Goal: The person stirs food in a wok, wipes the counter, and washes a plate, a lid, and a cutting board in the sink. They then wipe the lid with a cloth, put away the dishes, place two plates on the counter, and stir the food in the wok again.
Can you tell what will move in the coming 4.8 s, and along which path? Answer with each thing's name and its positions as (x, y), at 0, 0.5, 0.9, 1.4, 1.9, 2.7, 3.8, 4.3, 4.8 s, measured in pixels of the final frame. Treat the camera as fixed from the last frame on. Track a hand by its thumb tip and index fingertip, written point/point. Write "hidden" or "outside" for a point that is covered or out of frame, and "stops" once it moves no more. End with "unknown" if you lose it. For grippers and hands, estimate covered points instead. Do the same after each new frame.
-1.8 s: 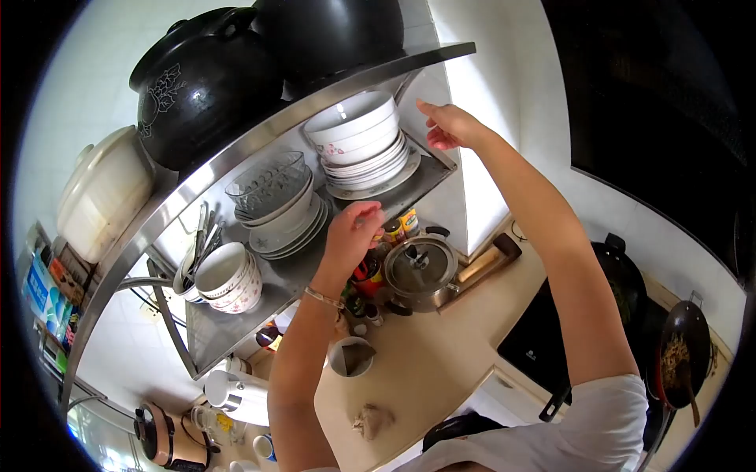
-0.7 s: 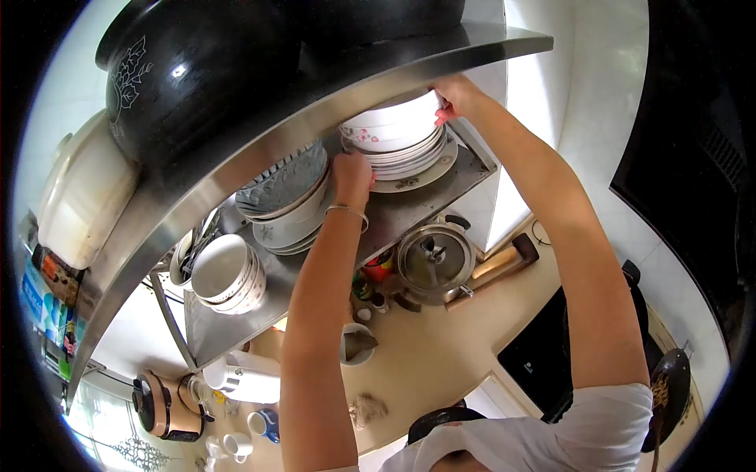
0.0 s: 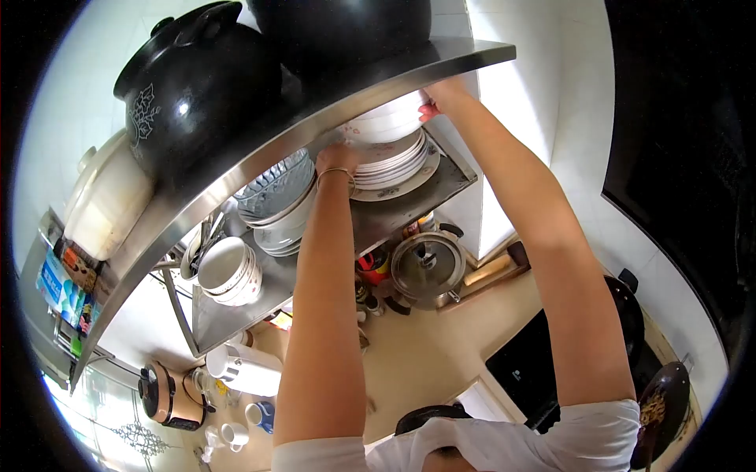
stack of large white floral bowls: (380, 119) (383, 117) (380, 116) (372, 131) (363, 138) (392, 313) hidden hidden hidden
white plate with pink flowers: (385, 150) (385, 143) (384, 145) (386, 229) (378, 268) (471, 447) hidden hidden hidden
white plate with pink flowers: (386, 157) (386, 151) (385, 154) (385, 241) (373, 276) (467, 470) hidden hidden hidden
left hand: (347, 153)/(343, 163) (350, 135)/(349, 135) (343, 141)/(352, 137) (329, 254)/(346, 240) (329, 309)/(328, 267) (409, 447)/(429, 409) unknown
right hand: (417, 71)/(418, 77) (413, 72)/(415, 79) (404, 65)/(408, 73) (405, 88)/(409, 96) (399, 99)/(405, 110) outside/(511, 456) unknown

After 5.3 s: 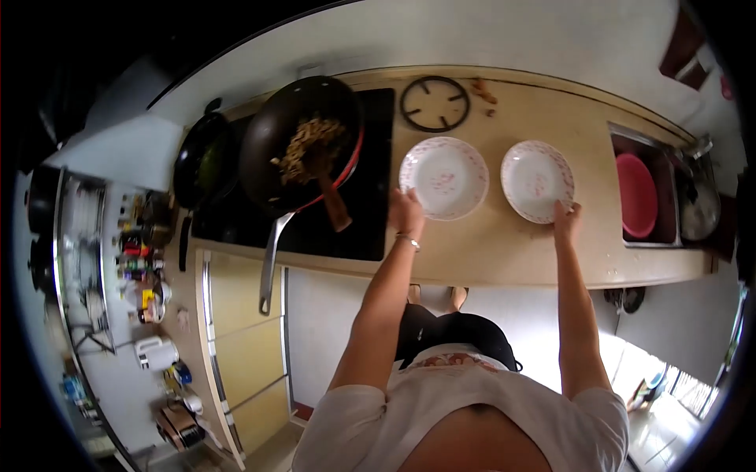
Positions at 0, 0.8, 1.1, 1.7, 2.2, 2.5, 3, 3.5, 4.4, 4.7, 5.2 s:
white plate with pink flowers: (537, 182) (373, 187) stops
white plate with pink flowers: (443, 178) (387, 182) stops
wooden spatula: (328, 190) (316, 170) (272, 210) (300, 160) (294, 138) (326, 103) (293, 118) (278, 191) (298, 145) (285, 143) (300, 150)
left hand: (414, 189)/(401, 195) (250, 270)/(274, 277) (262, 269)/(279, 269) (269, 269)/(279, 270) stops
right hand: (556, 201)/(567, 203) (340, 212)/(332, 176) (277, 208)/(277, 202) (304, 150)/(316, 151) (305, 137)/(303, 130) (340, 97)/(343, 92) (316, 111)/(313, 109) (297, 182)/(296, 179) (306, 147)/(305, 142) (295, 144)/(294, 139) (314, 149)/(309, 143)

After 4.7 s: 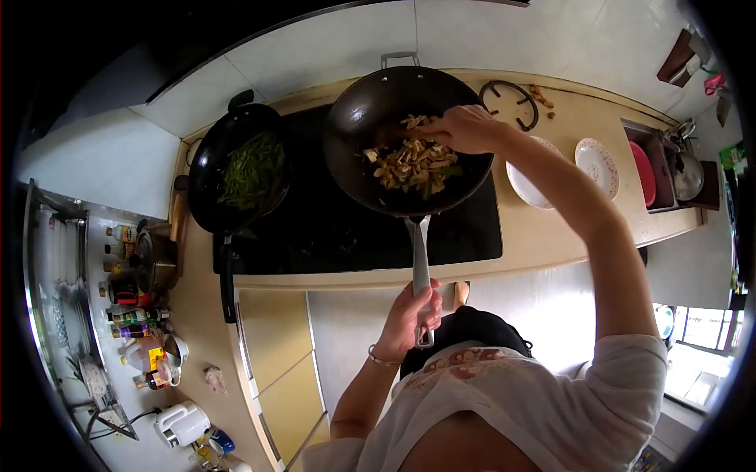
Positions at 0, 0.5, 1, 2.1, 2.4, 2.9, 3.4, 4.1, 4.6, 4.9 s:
wok with long steel handle: (409, 140) (411, 141) (416, 140) (412, 143) (412, 142) (411, 141) (413, 141) (418, 143) (463, 149) (483, 136)
wooden spatula: (405, 135) (433, 142) (419, 139) (462, 160) (467, 143) (473, 100) (436, 109) (488, 118) (513, 114) (524, 160)
right hand: (436, 134)/(425, 130) (468, 139)/(453, 134) (454, 126)/(436, 124) (488, 134)/(489, 134) (496, 125)/(499, 120) (515, 104)/(514, 103) (468, 114)/(465, 111) (525, 134)/(519, 127) (551, 130)/(537, 117) (561, 171)/(550, 159)

